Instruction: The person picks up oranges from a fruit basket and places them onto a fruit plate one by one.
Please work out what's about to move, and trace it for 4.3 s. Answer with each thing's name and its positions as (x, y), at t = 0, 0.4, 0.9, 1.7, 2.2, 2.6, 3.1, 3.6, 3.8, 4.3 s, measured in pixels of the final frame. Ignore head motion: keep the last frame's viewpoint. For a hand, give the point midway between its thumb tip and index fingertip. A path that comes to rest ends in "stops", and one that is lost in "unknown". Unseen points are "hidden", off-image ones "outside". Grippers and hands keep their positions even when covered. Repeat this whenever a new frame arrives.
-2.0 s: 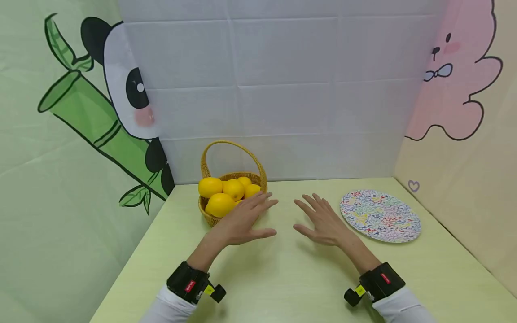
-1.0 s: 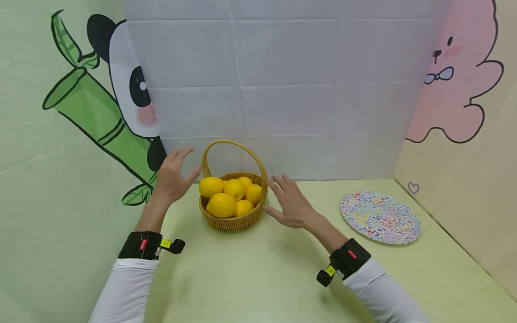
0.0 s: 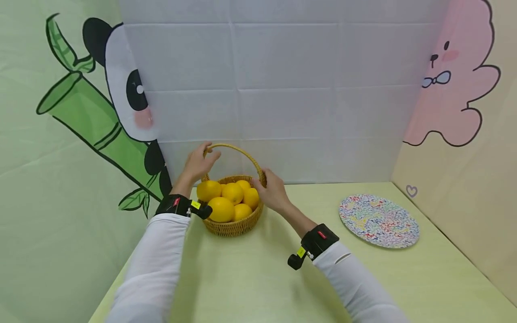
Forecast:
wicker fruit basket with handle: (231, 206) (230, 210) (227, 216) (242, 225) (256, 225) (263, 223) stops
yellow-orange citrus fruit: (221, 210) (221, 213) (230, 220) (261, 223) (278, 220) (285, 219) stops
yellow-orange citrus fruit: (209, 191) (206, 195) (203, 207) (223, 224) (241, 225) (247, 224) stops
yellow-orange citrus fruit: (232, 194) (230, 196) (228, 199) (240, 210) (255, 209) (261, 209) stops
left hand: (209, 148) (207, 156) (199, 167) (202, 185) (215, 189) (221, 188) stops
right hand: (248, 176) (250, 178) (250, 176) (257, 172) (268, 171) (274, 170) (283, 171) (289, 189) (283, 198) (270, 212)

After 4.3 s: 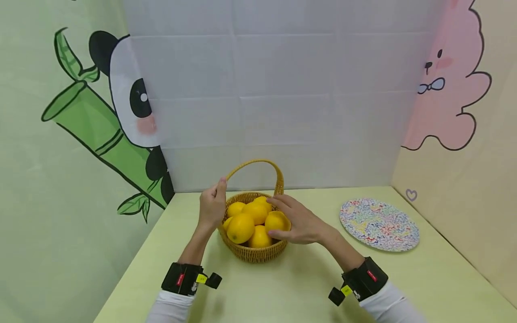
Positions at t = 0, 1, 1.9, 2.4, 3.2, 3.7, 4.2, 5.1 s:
yellow-orange citrus fruit: (277, 224) (277, 226) (279, 224) (289, 219) (319, 212) (339, 207) (356, 200) (367, 198)
right hand: (261, 216) (261, 226) (263, 224) (273, 219) (304, 212) (325, 206) (341, 196) (354, 195)

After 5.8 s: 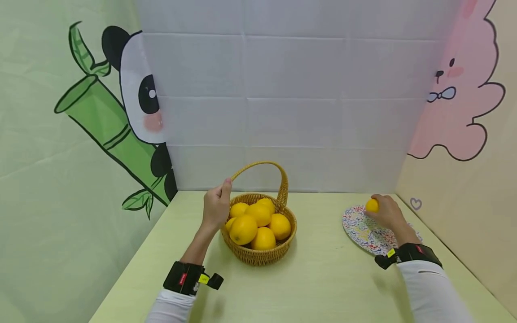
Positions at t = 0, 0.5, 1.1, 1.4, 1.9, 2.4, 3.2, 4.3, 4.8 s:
yellow-orange citrus fruit: (373, 206) (371, 207) (369, 210) (370, 211) (383, 228) stops
right hand: (360, 204) (359, 206) (354, 206) (355, 205) (356, 203) (348, 198) (319, 202) (255, 227) (232, 233)

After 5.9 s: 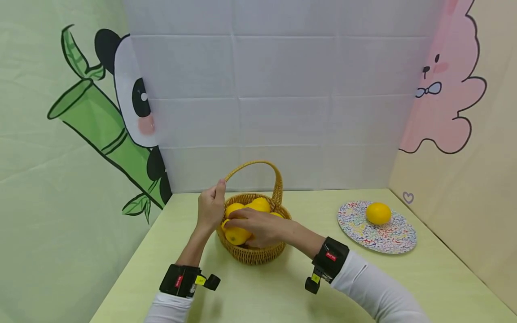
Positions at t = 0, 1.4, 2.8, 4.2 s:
yellow-orange citrus fruit: (238, 232) (239, 233) (300, 217) (393, 217)
right hand: (230, 234) (231, 236) (290, 220) (383, 216)

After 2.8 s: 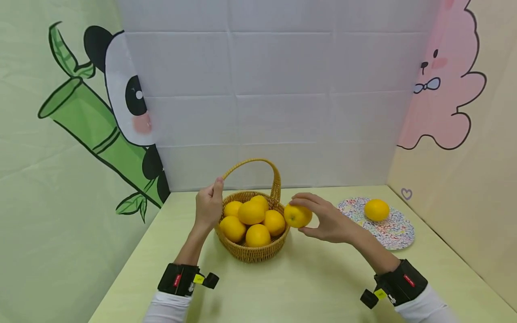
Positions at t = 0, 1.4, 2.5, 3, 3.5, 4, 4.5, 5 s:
yellow-orange citrus fruit: (298, 214) (391, 213) (392, 215) (392, 214) (393, 214) stops
right hand: (288, 217) (381, 213) (380, 215) (381, 213) (380, 214) (379, 212) (373, 203) (350, 195)

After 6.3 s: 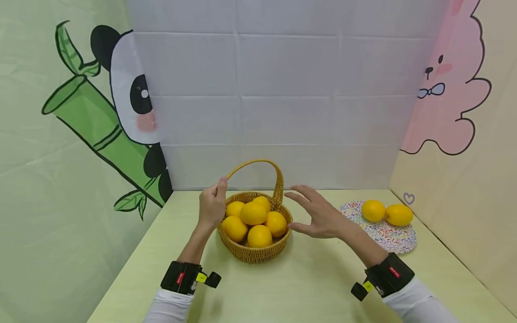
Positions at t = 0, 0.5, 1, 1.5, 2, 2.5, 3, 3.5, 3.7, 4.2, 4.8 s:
yellow-orange citrus fruit: (254, 213) (254, 213) (254, 213) (252, 213) (251, 215) (251, 214) (251, 212) (254, 212) (256, 211) (269, 211) (303, 210)
right hand: (280, 210) (258, 212) (245, 212) (238, 213) (238, 214) (238, 214) (238, 213) (241, 212) (243, 211) (256, 213) (289, 211)

